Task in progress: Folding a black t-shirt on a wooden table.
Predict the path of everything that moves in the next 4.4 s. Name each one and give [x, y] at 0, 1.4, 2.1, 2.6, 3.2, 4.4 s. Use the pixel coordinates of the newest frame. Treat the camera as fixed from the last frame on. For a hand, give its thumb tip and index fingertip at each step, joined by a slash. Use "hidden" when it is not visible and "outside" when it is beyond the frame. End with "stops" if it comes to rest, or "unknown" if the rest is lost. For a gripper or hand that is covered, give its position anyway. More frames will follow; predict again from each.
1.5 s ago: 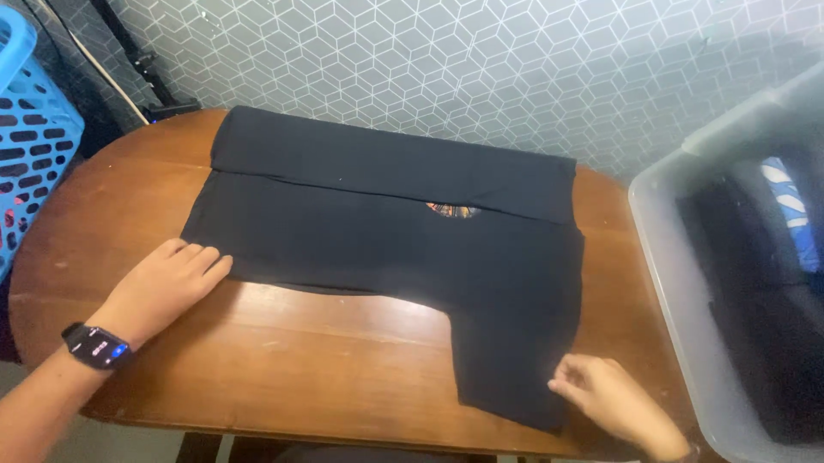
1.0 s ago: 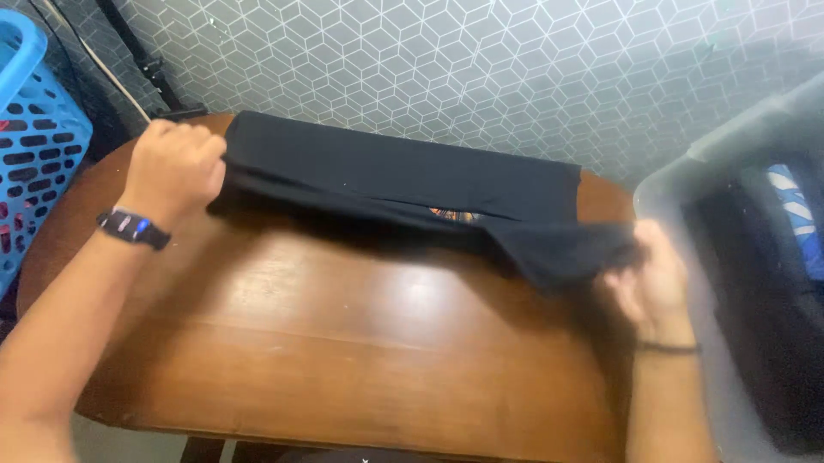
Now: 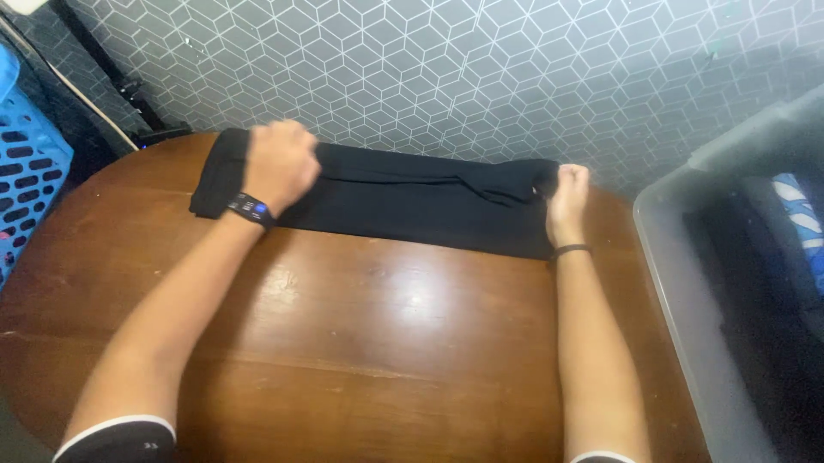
left hand: [312, 158]/[308, 151] [289, 142]/[287, 141] [264, 137]/[256, 141] [419, 196]/[414, 196] [426, 221]/[424, 190] [423, 217]/[423, 188]
right hand: [565, 169]/[561, 170] [512, 183]/[547, 143] [503, 190]/[557, 146] [540, 188]/[560, 162] [555, 181]/[562, 176] [584, 238]/[587, 239]

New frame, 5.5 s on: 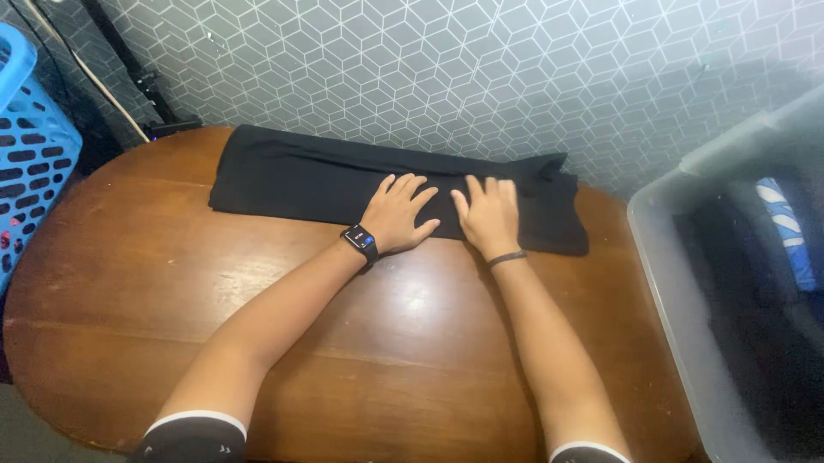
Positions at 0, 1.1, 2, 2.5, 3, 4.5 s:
black t-shirt: [397, 190] [398, 191] [391, 190] [353, 200] [346, 208] [357, 206]
left hand: [436, 222]/[433, 188] [381, 175]/[374, 156] [289, 182]/[279, 145] [231, 196]/[220, 158] [373, 185]/[380, 163] [452, 189]/[448, 185]
right hand: [453, 193]/[465, 176] [478, 186]/[491, 177] [489, 193]/[501, 173] [459, 203]/[467, 178] [458, 208]/[466, 188] [535, 187]/[527, 180]

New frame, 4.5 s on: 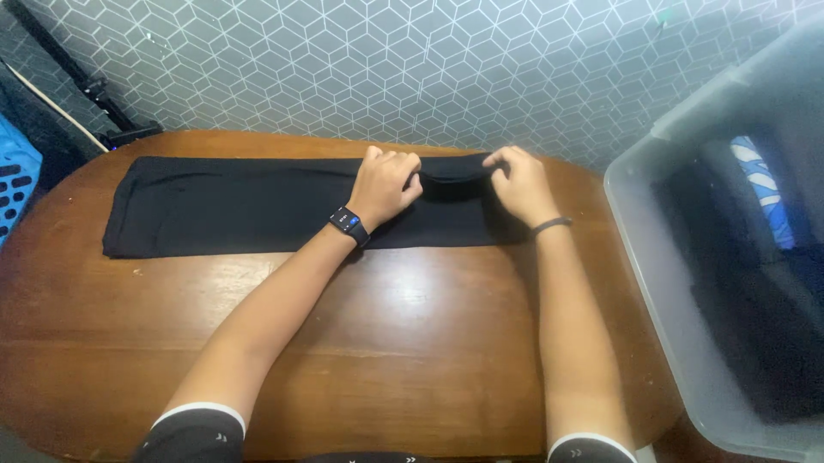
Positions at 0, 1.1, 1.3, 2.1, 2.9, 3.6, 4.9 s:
black t-shirt: [322, 203] [320, 202] [320, 201] [320, 200] [340, 204] [374, 193] [370, 191]
left hand: [417, 176]/[412, 173] [434, 223]/[420, 202] [430, 215]/[417, 208] [421, 210]/[406, 200] [369, 188]/[361, 157] [224, 165]/[191, 167] [254, 138]/[229, 120]
right hand: [501, 165]/[493, 159] [489, 199]/[488, 184] [490, 200]/[490, 183] [437, 194]/[453, 161] [438, 196]/[446, 163] [475, 194]/[485, 162] [377, 158]/[370, 157]

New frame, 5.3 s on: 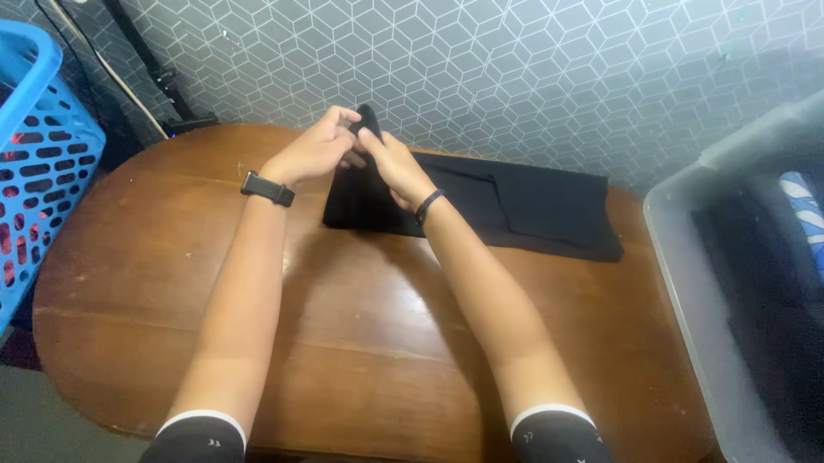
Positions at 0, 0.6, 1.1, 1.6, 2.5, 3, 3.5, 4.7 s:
black t-shirt: [431, 195] [461, 202] [525, 206] [521, 212] [436, 212] [436, 207] stops
left hand: [356, 137]/[360, 121] [377, 139]/[381, 127] [412, 183]/[412, 172] [442, 208]/[442, 194] [375, 162]/[359, 149] [366, 154]/[359, 141] [372, 157]/[363, 140] [433, 232]/[432, 180]
right hand: [367, 130]/[355, 139] [447, 168]/[443, 147] [601, 197]/[597, 177] [580, 190]/[603, 195] [507, 186]/[507, 192] [512, 183]/[524, 189] [513, 180]/[524, 171] [441, 181]/[454, 158]

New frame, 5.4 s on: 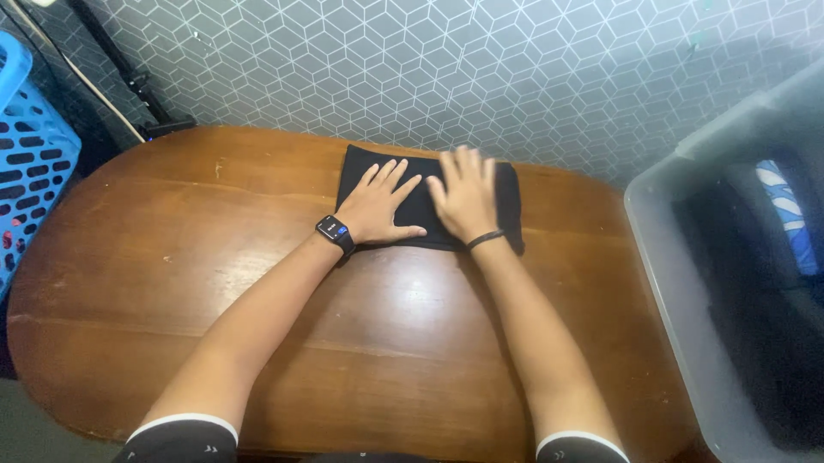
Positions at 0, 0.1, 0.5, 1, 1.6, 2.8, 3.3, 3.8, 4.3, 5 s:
black t-shirt: [427, 203] [428, 203] [429, 204] [417, 203] [424, 204] [416, 201] [415, 201] [412, 196] [414, 198] [420, 194]
left hand: [423, 234]/[418, 176] [423, 233]/[415, 174] [422, 228]/[417, 175] [354, 161]/[327, 136] [344, 158]/[321, 146] [355, 175]/[332, 185] [350, 180]/[334, 185] [343, 164]/[333, 173] [353, 177]/[338, 172] [367, 152]/[349, 155]
right hand: [433, 182]/[450, 156] [420, 193]/[427, 168] [471, 179]/[485, 160] [459, 180]/[476, 152] [384, 230]/[396, 181] [426, 180]/[433, 162] [478, 158]/[440, 174] [485, 156]/[439, 171] [489, 157]/[443, 170] [494, 154]/[446, 166]

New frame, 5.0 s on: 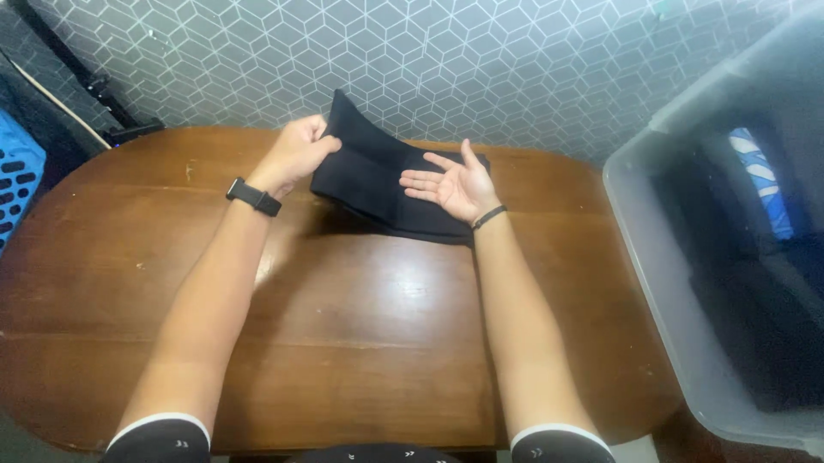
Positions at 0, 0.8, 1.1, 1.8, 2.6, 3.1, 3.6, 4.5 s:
black t-shirt: [397, 183] [439, 179] [440, 185] [448, 190] [415, 197] [408, 194] [412, 193] [416, 188]
left hand: [339, 142]/[320, 146] [493, 180]/[484, 173] [461, 166]/[445, 164] [430, 176]/[419, 159] [397, 147]/[377, 137] [388, 149]/[372, 132] [390, 149]/[371, 129] [402, 154]/[371, 126]
right hand: [469, 137]/[422, 152] [479, 153]/[455, 161] [489, 139]/[450, 142] [484, 145]/[487, 157] [463, 148]/[461, 156] [452, 152]/[461, 139] [443, 171]/[445, 156] [442, 155]/[458, 160]

